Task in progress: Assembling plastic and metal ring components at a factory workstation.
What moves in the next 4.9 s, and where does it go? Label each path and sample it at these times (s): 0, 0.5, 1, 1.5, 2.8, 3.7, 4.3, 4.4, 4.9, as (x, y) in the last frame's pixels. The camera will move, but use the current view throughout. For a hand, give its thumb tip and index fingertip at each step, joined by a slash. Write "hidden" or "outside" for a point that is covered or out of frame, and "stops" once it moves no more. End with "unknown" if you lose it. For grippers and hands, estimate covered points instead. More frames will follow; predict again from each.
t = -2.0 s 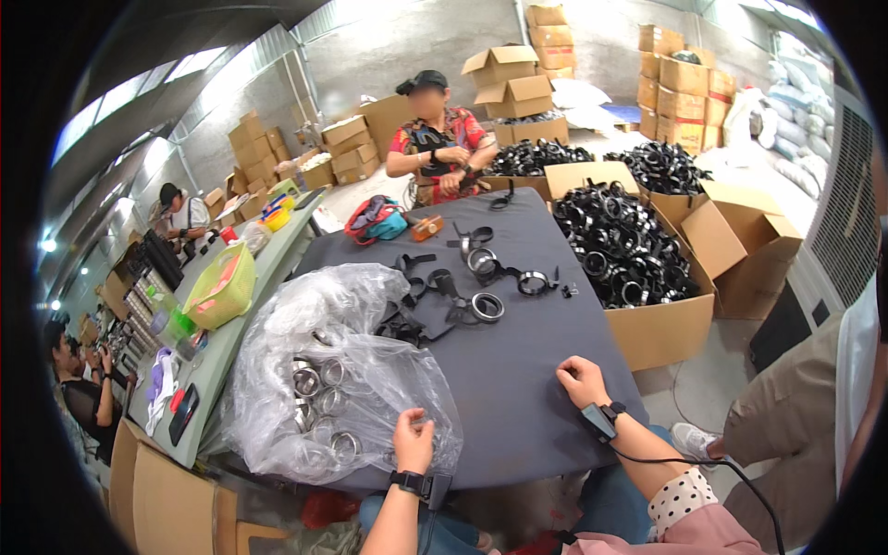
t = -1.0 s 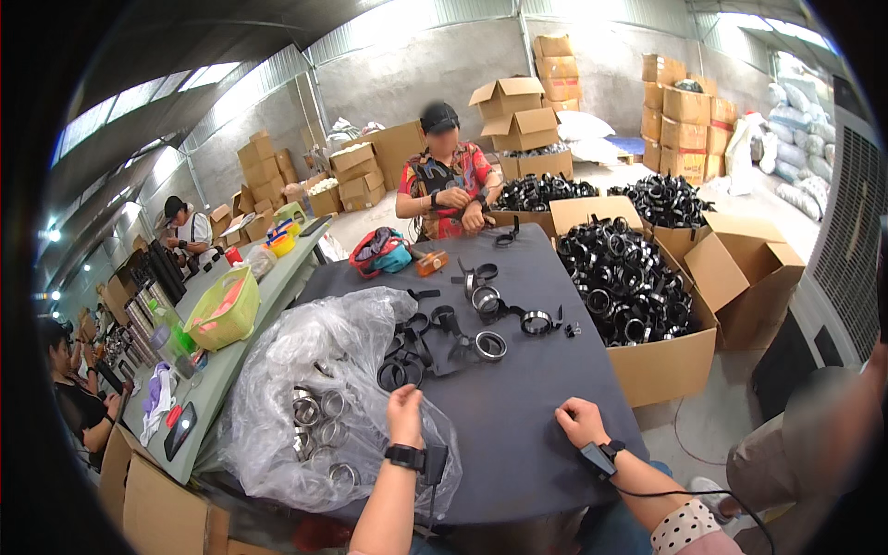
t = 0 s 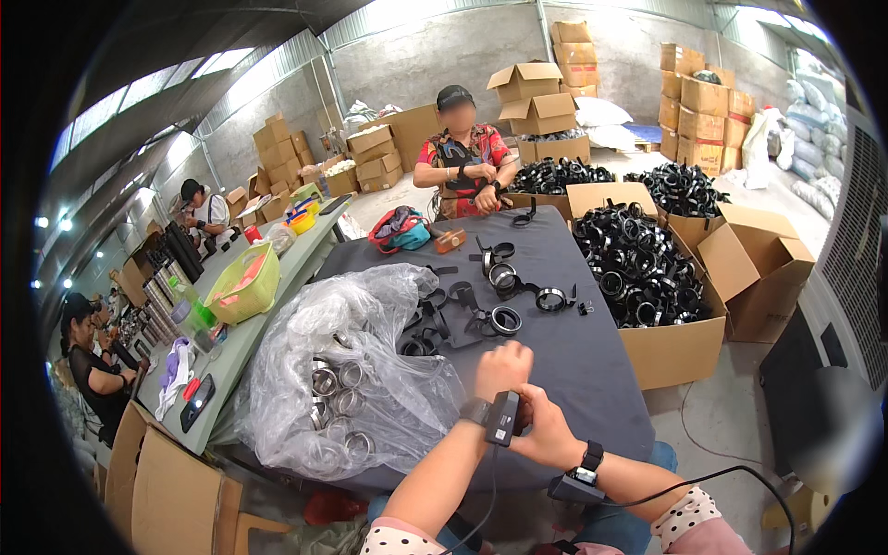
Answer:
left hand: (524, 369)/(523, 357) (498, 383)/(495, 377) (495, 392)/(490, 383) (479, 412)/(480, 409) (382, 352)/(384, 354) (462, 428)/(461, 423) (485, 390)/(486, 384) (473, 383)/(474, 380) (379, 402)/(369, 386)
right hand: (494, 438)/(509, 392) (502, 460)/(511, 401) (543, 427)/(543, 416) (569, 395)/(566, 397) (593, 384)/(592, 388) (490, 463)/(484, 458) (475, 465)/(465, 454) (473, 465)/(463, 457) (565, 395)/(566, 389)

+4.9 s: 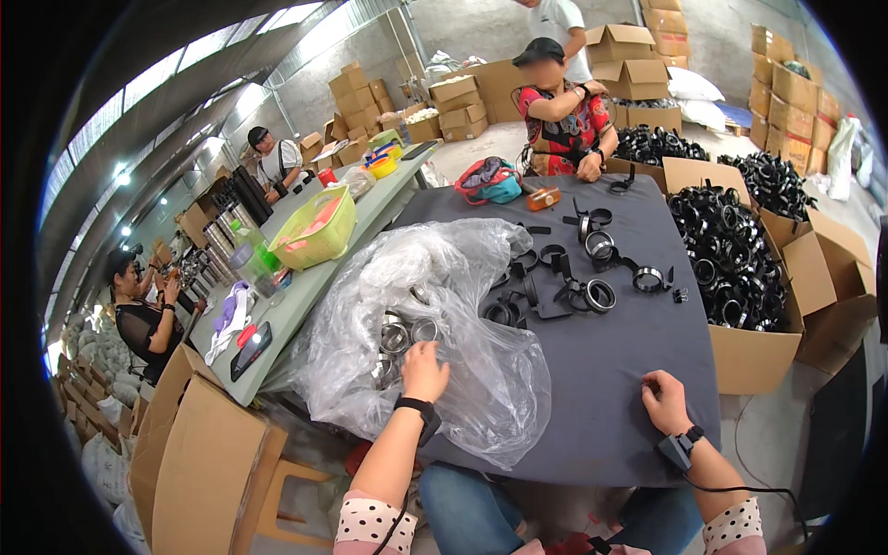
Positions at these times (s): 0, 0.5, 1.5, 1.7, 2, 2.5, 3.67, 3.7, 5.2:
black ring handle with metal band: (598, 296) (596, 294) (636, 322) (634, 311) (637, 296) stops
black plastic ring handle: hidden (570, 298) (596, 322) (597, 298) (573, 298) stops
black plastic ring handle: hidden hidden hidden hidden hidden hidden (545, 352) (555, 359) (551, 374)
silver metal ring: hidden hidden (559, 418) (559, 418) (559, 418) (574, 406) (552, 431) (552, 438) (602, 355)
silver metal ring: hidden (479, 384) (499, 371) (509, 379) (490, 370) (516, 368) (461, 375) stops
left hand: (451, 364)/(443, 346) (489, 389)/(473, 364) (518, 383)/(522, 381) (503, 378)/(511, 380) (488, 372)/(494, 370) (502, 371)/(513, 365) (552, 396)/(556, 388) (554, 396)/(559, 389) (545, 407)/(522, 392)
right hand: (646, 388)/(647, 381) (610, 313)/(612, 295) (597, 342)/(601, 332) (598, 314)/(605, 300) (551, 360)/(554, 345) (565, 415)/(566, 389) (542, 447)/(538, 415) (542, 450)/(539, 417) (615, 388)/(608, 373)

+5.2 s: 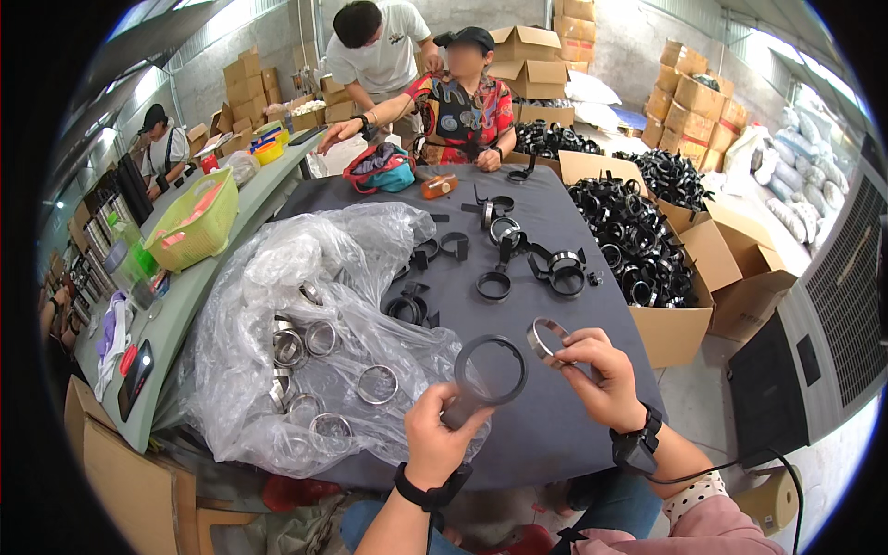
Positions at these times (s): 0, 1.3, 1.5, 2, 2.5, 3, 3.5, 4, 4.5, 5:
black plastic ring handle: (491, 370) (482, 361) (495, 371) (510, 391) (510, 398) (505, 393) (507, 390) (493, 408) (482, 409) (481, 423)
silver metal ring: (551, 341) (535, 348) (513, 369) (517, 389) (515, 398) (512, 393) (517, 388) (501, 407) (491, 408) (489, 420)
left hand: (491, 408)/(461, 395) (483, 397)/(456, 383) (491, 404)/(465, 387) (506, 422)/(488, 396) (504, 422)/(484, 397) (497, 422)/(481, 399) (501, 422)/(481, 385) (504, 440)/(482, 359) (485, 443)/(478, 364) (489, 473)/(467, 363)
right hand: (565, 376)/(558, 361) (549, 370)/(531, 316) (540, 399)/(513, 337) (512, 425)/(495, 368) (512, 424)/(501, 373) (508, 425)/(498, 365) (514, 415)/(507, 360) (493, 438)/(496, 372) (492, 440)/(491, 373) (495, 445)/(485, 385)

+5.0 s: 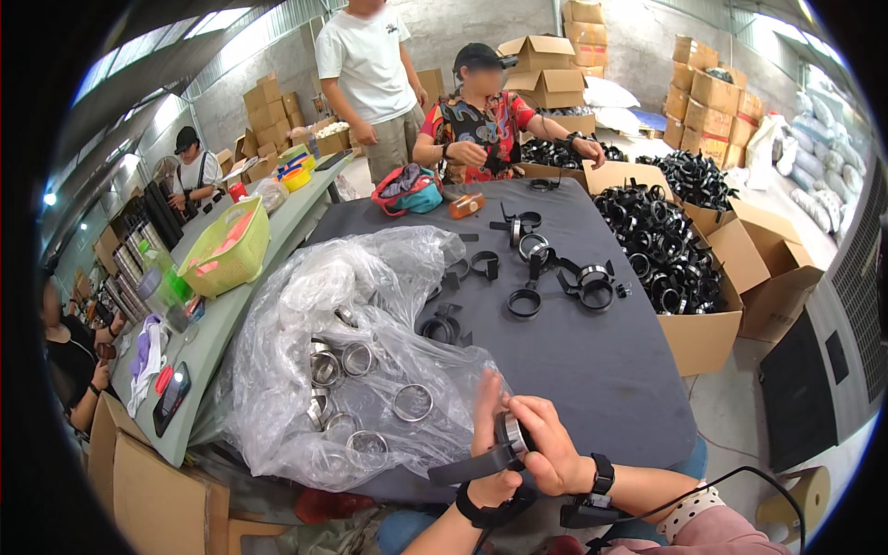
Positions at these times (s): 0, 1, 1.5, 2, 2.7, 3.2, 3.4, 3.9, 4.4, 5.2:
black plastic ring handle: (509, 438) (522, 486) (513, 445) (574, 312) stops
silver metal ring: (516, 436) (528, 481) (518, 442) (574, 312) stops
silver metal ring: (412, 404) (412, 404) (412, 404) (412, 404) (412, 404) (412, 404) (412, 404) (412, 404) (420, 409) (533, 391)
black plastic ring handle: hidden hidden hidden (440, 330) (440, 330) (515, 360) (504, 388) (500, 427) (394, 417) (497, 381)
left hand: (516, 486)/(497, 382) (537, 520)/(515, 425) (519, 463)/(510, 392) (521, 429)/(491, 393) (517, 450)/(500, 427) (527, 438)/(507, 414) (512, 412)/(495, 398) (497, 431)/(473, 404) (400, 420)/(386, 401) (494, 404)/(467, 377)
right hand: (523, 459)/(513, 403) (547, 511)/(509, 406) (525, 459)/(505, 391) (562, 331)/(575, 288) (460, 360)/(453, 344) (550, 383)/(550, 380) (525, 424)/(523, 416) (515, 382)/(511, 368) (430, 425)/(424, 401) (536, 429)/(550, 366)

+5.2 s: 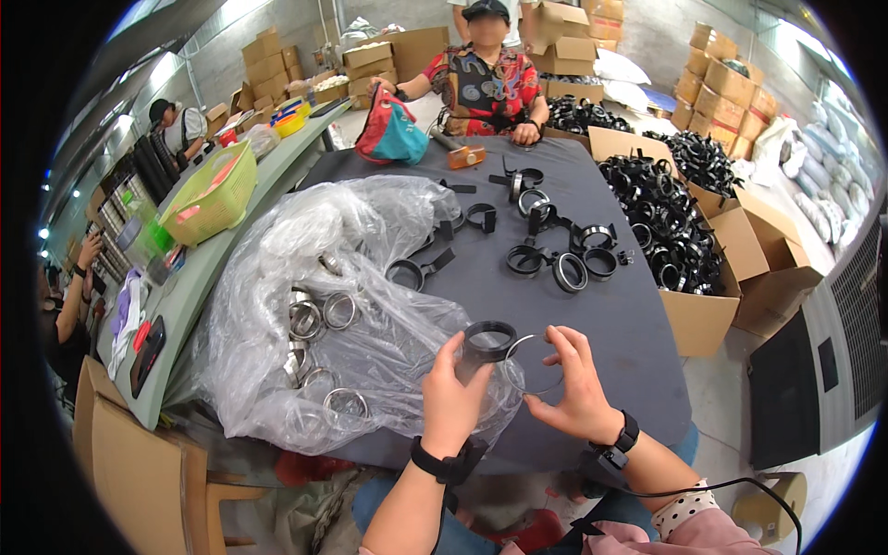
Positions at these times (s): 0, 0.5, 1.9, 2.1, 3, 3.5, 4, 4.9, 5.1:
silver metal ring: (530, 355) (549, 344) (538, 378) (539, 383) (539, 397) (535, 402) (559, 352) hidden hidden
black plastic ring handle: (490, 341) (510, 342) (529, 381) (531, 386) (532, 400) (530, 404) (551, 354) hidden hidden
black plastic ring handle: (405, 276) (405, 276) (405, 276) (405, 276) (405, 276) (405, 276) (405, 276) (475, 277) (468, 255)
left hand: (485, 366)/(458, 335) (499, 374)/(479, 333) (534, 406)/(523, 388) (537, 410)/(524, 394) (538, 420)/(520, 411) (538, 423)/(522, 413) (505, 400)/(480, 359) (458, 379)/(449, 366) (434, 349)/(437, 347)
right hand: (529, 398)/(550, 329) (540, 378)/(568, 305) (544, 404)/(533, 345) (549, 402)/(532, 352) (546, 412)/(537, 371) (539, 417)/(530, 378) (558, 368)/(561, 327) (502, 304)/(505, 294) (504, 401)/(495, 374)

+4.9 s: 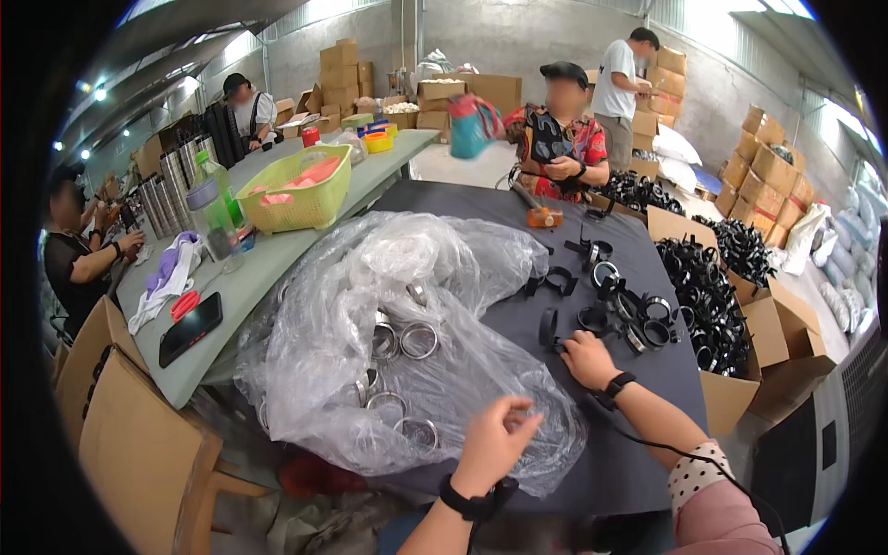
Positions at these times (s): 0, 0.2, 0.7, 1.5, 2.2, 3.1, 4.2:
black plastic ring handle: (549, 329) (554, 309) (554, 309) (554, 309) (554, 309) (554, 309) (566, 307)
silver metal ring: (416, 436) (416, 436) (416, 436) (491, 420) (559, 399) (552, 378) (580, 377)
silver metal ring: hidden hidden hidden hidden (561, 401) (539, 402) (455, 409)
left hand: (539, 418)/(529, 406) (522, 388)/(522, 386) (544, 398)/(543, 392) (492, 413)/(488, 406) (529, 387)/(552, 375) (523, 414)/(520, 388) (509, 411)/(495, 392)
right hand: (564, 357)/(568, 349) (566, 443)/(558, 419) (533, 483)/(510, 490) (449, 426)/(442, 410) (564, 405)/(557, 391) (545, 402)/(539, 391) (579, 346)/(575, 343)

